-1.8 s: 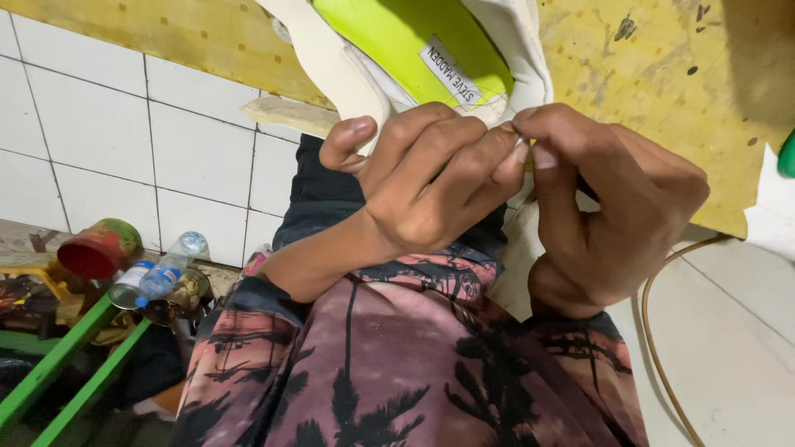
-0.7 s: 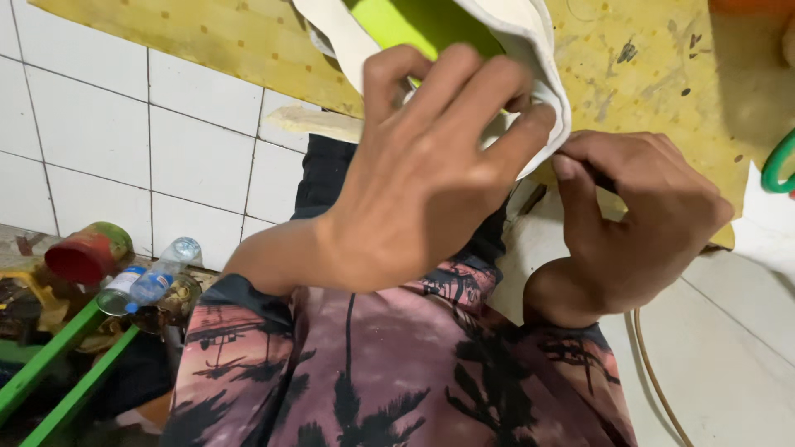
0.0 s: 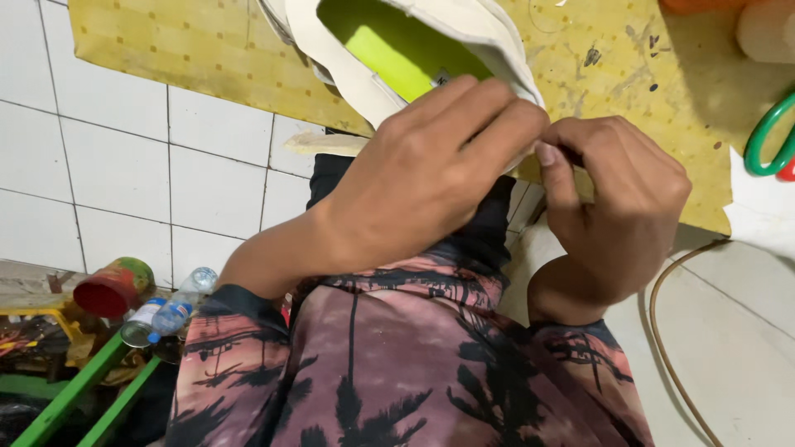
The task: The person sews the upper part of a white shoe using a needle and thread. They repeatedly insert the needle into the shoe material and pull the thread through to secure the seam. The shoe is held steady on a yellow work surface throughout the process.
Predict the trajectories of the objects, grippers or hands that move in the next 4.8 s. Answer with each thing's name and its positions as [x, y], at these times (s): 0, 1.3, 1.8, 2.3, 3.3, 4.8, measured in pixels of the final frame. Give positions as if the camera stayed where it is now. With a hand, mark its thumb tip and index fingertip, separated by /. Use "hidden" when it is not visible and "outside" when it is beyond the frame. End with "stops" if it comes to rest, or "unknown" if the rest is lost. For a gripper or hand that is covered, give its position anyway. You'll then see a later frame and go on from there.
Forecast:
white shoe with lime insole: [404, 47] [444, 37] [467, 30] [533, 29] [492, 36] [500, 39]
dark-handled sewing awl needle: [571, 156] [593, 219] [598, 228] [603, 236] hidden [604, 203]
thin white thread: hidden hidden [594, 147] [596, 144] [512, 115] [568, 145]
left hand: [484, 119]/[524, 132] [507, 103]/[526, 106] [478, 125]/[481, 152] [521, 147]/[535, 181] [528, 131]/[510, 139] [502, 92]/[466, 118]
right hand: [552, 133]/[547, 141] [521, 205]/[541, 153] [570, 226]/[679, 170] [630, 207]/[642, 200] [522, 164]/[517, 163] [575, 158]/[602, 138]

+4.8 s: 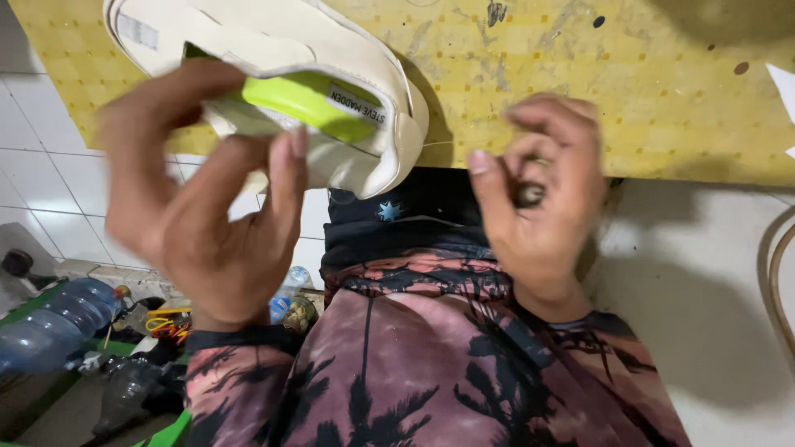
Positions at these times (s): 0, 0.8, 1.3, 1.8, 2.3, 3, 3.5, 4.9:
white shoe with lime insole: [273, 75] [279, 92] [288, 100] [287, 93] [298, 92] [288, 98] [290, 87] [295, 87]
dark-handled sewing awl needle: [529, 194] [457, 212] hidden hidden hidden hidden hidden hidden
thin white thread: [437, 144] [371, 126] stops
left hand: [293, 125]/[279, 156] [404, 168]/[361, 162] [400, 164]/[345, 167] [377, 158]/[373, 161] [384, 161]/[377, 151] [381, 164]/[375, 166] [370, 154]/[373, 149] [379, 148]/[382, 144]
right hand: [484, 146]/[509, 117] [426, 185]/[429, 163] [396, 146]/[385, 144] [399, 143]/[401, 123] [411, 137]/[404, 120] [503, 133]/[508, 45] [425, 185]/[409, 158] [426, 162]/[413, 144]

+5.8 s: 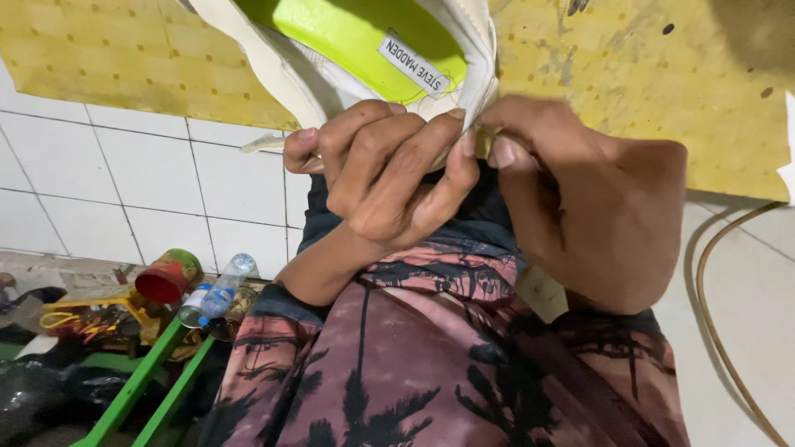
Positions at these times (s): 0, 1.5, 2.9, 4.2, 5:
white shoe with lime insole: [360, 52] [369, 39] [355, 41] [344, 35] [348, 25]
dark-handled sewing awl needle: hidden [532, 157] [565, 136] [611, 150] [614, 248]
thin white thread: [435, 99] hidden hidden [543, 117] [544, 157]
left hand: [461, 132]/[456, 128] [436, 87]/[432, 109] [422, 124]/[436, 122] [478, 114]/[503, 93] [508, 120]/[485, 111]
right hand: [509, 140]/[488, 113] [510, 128]/[494, 138] [528, 103]/[532, 112] [574, 118]/[559, 124] [562, 280]/[612, 177]

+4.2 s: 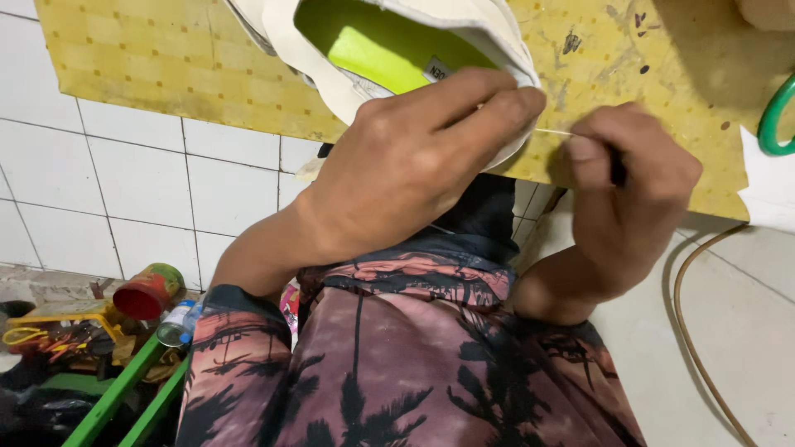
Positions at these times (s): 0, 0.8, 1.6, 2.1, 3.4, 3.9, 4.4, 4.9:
white shoe with lime insole: [395, 52] [399, 44] [421, 28] [495, 15] [510, 24] [508, 15] [477, 26] [467, 33]
dark-handled sewing awl needle: [611, 161] [618, 244] hidden hidden hidden hidden hidden hidden
thin white thread: [554, 132] [561, 166] [556, 117] [549, 123] [509, 100] [550, 158] [527, 130] [504, 103]
left hand: [504, 124]/[527, 107] [528, 131]/[509, 122] [525, 115]/[487, 122] [523, 93]/[497, 148] [536, 119]/[519, 121] [545, 129]/[485, 164] [551, 104]/[507, 125] [510, 120]/[498, 124]
right hand: [580, 133]/[565, 139] [571, 274]/[616, 181] [595, 103]/[587, 107] [769, 243]/[725, 280] [537, 133]/[528, 140] [527, 214]/[516, 201] [543, 139]/[530, 137] [530, 166]/[515, 155]

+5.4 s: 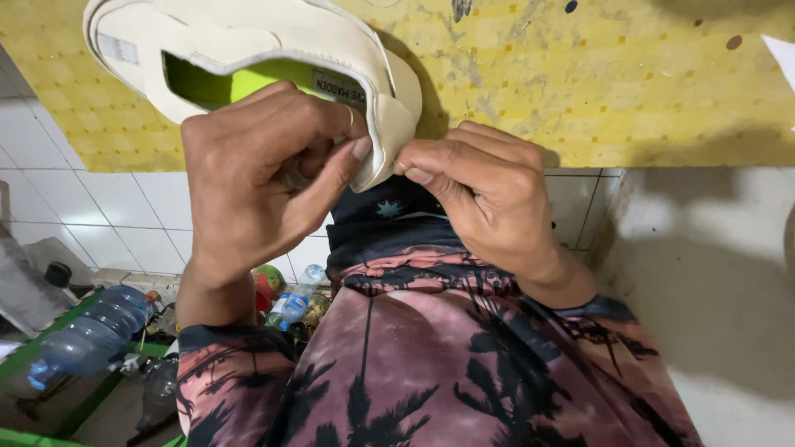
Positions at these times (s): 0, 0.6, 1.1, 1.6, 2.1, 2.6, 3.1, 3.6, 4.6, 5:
white shoe with lime insole: [258, 68] [255, 71] [259, 75] [261, 70] [259, 71] [261, 73] [257, 73] [255, 75] [252, 88] [249, 89]
dark-handled sewing awl needle: hidden [494, 183] hidden hidden hidden hidden hidden hidden [448, 170] hidden
thin white thread: [350, 119] [339, 123] [337, 119] stops
left hand: [368, 128]/[352, 154] [375, 134]/[356, 139] [406, 180]/[360, 165] [389, 131]/[383, 135] [381, 131]/[370, 135] [376, 132]/[374, 136] [377, 136]/[373, 138] [374, 136]/[377, 137] [381, 137]/[369, 139] [380, 141]/[368, 141]
right hand: [406, 165]/[396, 164] [427, 156]/[417, 149] [636, 124]/[651, 75] [433, 170]/[418, 146] [424, 142]/[407, 125] [418, 139]/[401, 127] [414, 143]/[398, 127] [418, 142]/[400, 129] [401, 139]/[402, 111] [440, 126]/[371, 106]

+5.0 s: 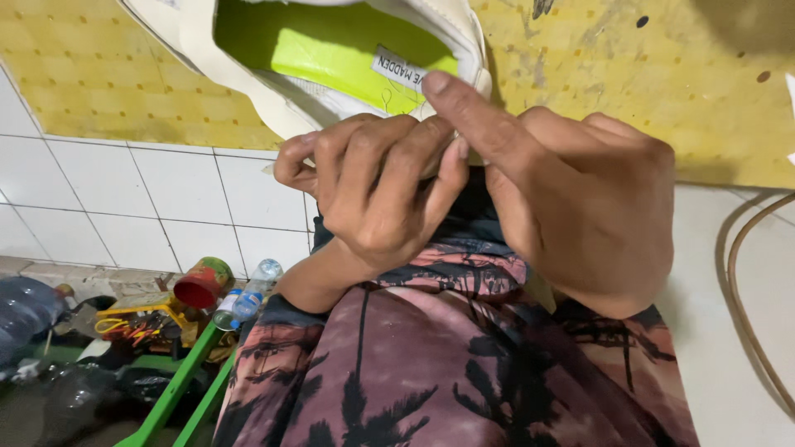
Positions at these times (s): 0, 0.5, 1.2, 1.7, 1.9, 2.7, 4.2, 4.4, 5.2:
white shoe with lime insole: [325, 52] [317, 58] [314, 56] [308, 57] [318, 48] [329, 45] [351, 22] [349, 20] [375, 38]
dark-handled sewing awl needle: hidden hidden hidden [538, 166] [521, 149] [570, 106] hidden hidden hidden
thin white thread: [393, 97] [393, 97] [393, 97] [393, 97] hidden hidden hidden [517, 131] [377, 172]
left hand: [460, 128]/[440, 127] [455, 123]/[441, 135] [427, 122]/[428, 140] [460, 140]/[439, 135] [427, 99]/[432, 85] [471, 86]/[489, 96] [445, 95]/[484, 69] [445, 111]/[485, 68] [389, 162]/[387, 215]
right hand: [499, 121]/[450, 91] [481, 128]/[444, 121] [469, 113]/[455, 109] [492, 128]/[501, 116] [481, 129]/[489, 134] [549, 79]/[544, 86] [505, 188]/[526, 151] [491, 194]/[496, 140] outside

